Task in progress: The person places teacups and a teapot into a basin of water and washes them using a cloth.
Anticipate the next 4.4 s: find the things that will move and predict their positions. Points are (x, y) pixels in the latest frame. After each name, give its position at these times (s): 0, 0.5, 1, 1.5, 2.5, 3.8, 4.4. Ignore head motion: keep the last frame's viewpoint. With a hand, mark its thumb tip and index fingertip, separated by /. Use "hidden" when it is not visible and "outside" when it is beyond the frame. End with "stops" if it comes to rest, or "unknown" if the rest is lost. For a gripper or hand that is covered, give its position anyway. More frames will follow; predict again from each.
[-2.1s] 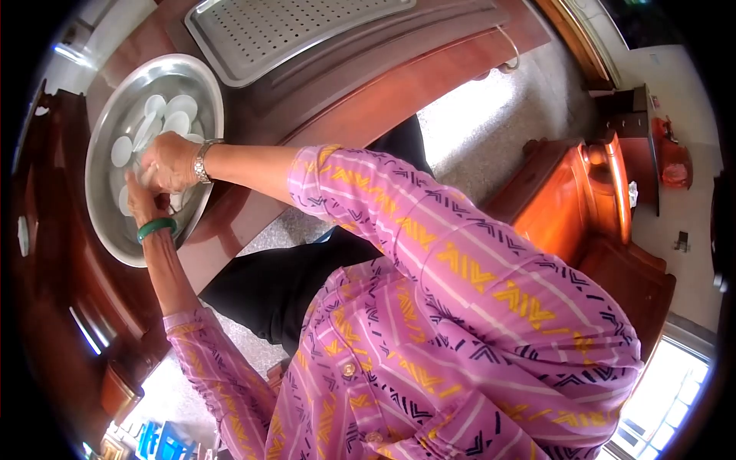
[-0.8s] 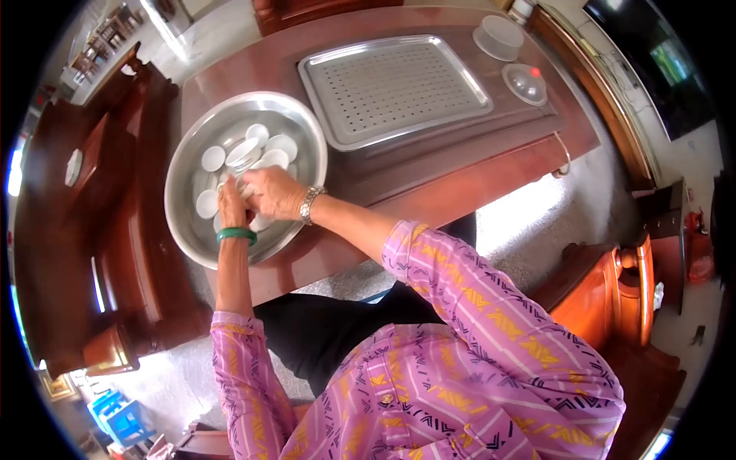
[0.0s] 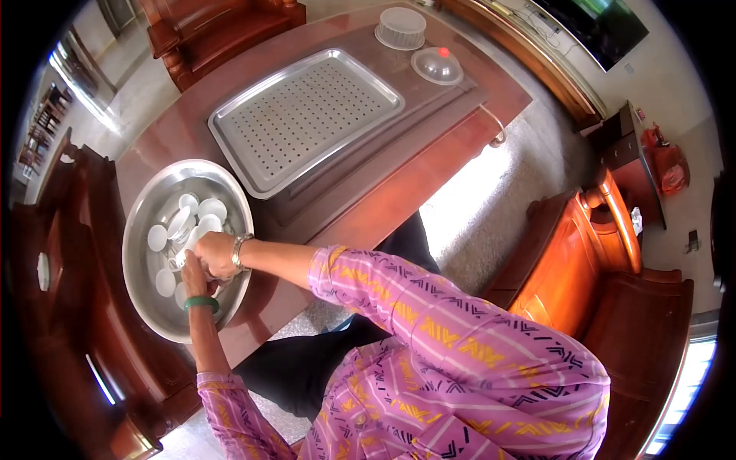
white washing cloth: (195, 239) (194, 252) (203, 255) (214, 258) (223, 263) stops
small white teacup: (191, 255) (190, 266) (197, 267) (204, 266) (167, 276) (167, 284) (167, 284)
left hand: (187, 248)/(201, 254) (181, 257)/(195, 256) (182, 259)/(201, 263) (189, 254)/(206, 258) (168, 280)/(152, 273) (186, 251)/(202, 252) (196, 257)/(199, 252)
right hand: (208, 264)/(208, 259) (209, 269)/(207, 259) (205, 269)/(201, 256) (211, 266)/(205, 254) (218, 258)/(216, 252) (201, 250)/(207, 241) (206, 264)/(203, 256)

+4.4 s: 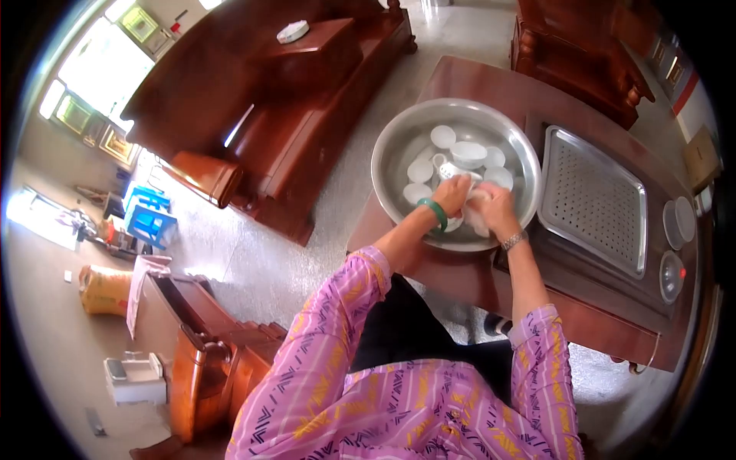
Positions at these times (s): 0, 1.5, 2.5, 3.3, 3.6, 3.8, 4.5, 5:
white washing cloth: (476, 212) (486, 211) (481, 211) (483, 199) (482, 194) (481, 192) (472, 190) (475, 194)
small white teacup: (471, 190) (478, 188) (475, 191) (469, 198) (467, 200) (462, 201) (456, 191) (462, 194)
left hand: (470, 188)/(470, 187) (480, 188)/(473, 189) (477, 187)/(471, 191) (478, 195)/(472, 188) (476, 193)/(464, 200) (471, 188)/(467, 197) (456, 177)/(460, 180) (470, 190)/(472, 189)
right hand: (471, 200)/(473, 194) (480, 195)/(484, 193) (478, 195)/(478, 193) (482, 198)/(481, 188) (485, 195)/(489, 183) (484, 194)/(487, 179) (478, 200)/(475, 181) (478, 201)/(475, 185)

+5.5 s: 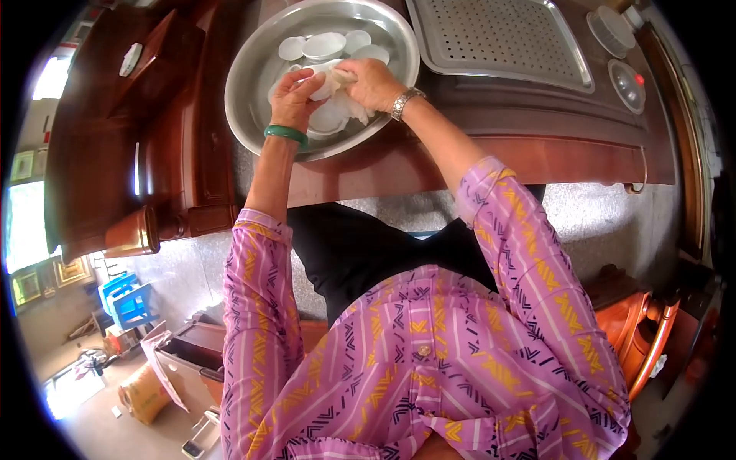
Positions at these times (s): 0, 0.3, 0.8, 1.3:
white washing cloth: (342, 89) (340, 91) (353, 98) (354, 112)
small white teacup: (315, 85) (306, 90) (337, 78) (335, 77)
left hand: (314, 74)/(313, 71) (296, 70)/(308, 71) (322, 59)/(335, 73) (325, 66)/(330, 79)
right hand: (347, 84)/(336, 73) (346, 90)/(332, 75) (339, 84)/(346, 74) (342, 101)/(338, 89)

